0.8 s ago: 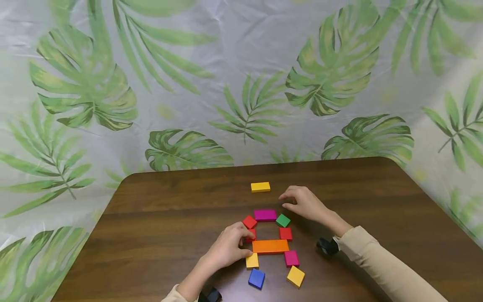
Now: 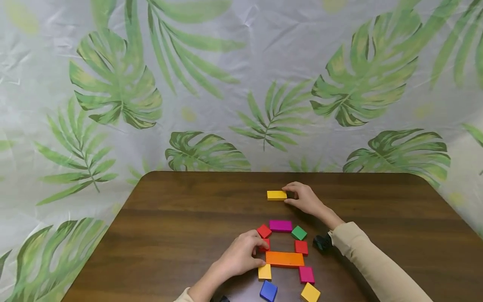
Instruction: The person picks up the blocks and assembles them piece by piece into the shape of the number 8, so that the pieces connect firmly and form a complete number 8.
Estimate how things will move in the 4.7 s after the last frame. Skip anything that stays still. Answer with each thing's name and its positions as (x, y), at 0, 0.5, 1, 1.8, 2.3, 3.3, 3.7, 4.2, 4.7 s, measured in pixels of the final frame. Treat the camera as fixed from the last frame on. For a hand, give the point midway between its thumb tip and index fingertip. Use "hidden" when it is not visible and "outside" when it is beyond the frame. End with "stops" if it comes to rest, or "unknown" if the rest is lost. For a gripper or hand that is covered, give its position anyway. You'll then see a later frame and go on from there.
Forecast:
yellow rectangular block: (276, 195) (277, 196) (284, 199) (312, 212) (330, 231) (346, 279) outside outside hidden
right hand: (286, 195) (284, 196) (291, 199) (320, 212) (338, 232) (352, 280) outside outside unknown

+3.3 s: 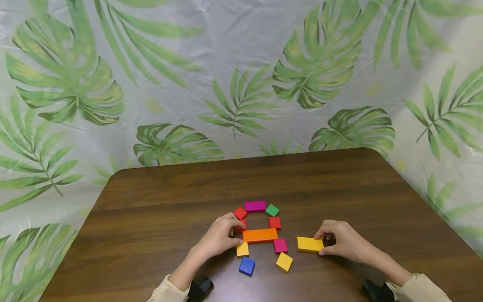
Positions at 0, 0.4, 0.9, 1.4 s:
yellow rectangular block: (310, 244) (310, 266) (297, 291) hidden
right hand: (317, 246) (318, 268) (305, 291) unknown

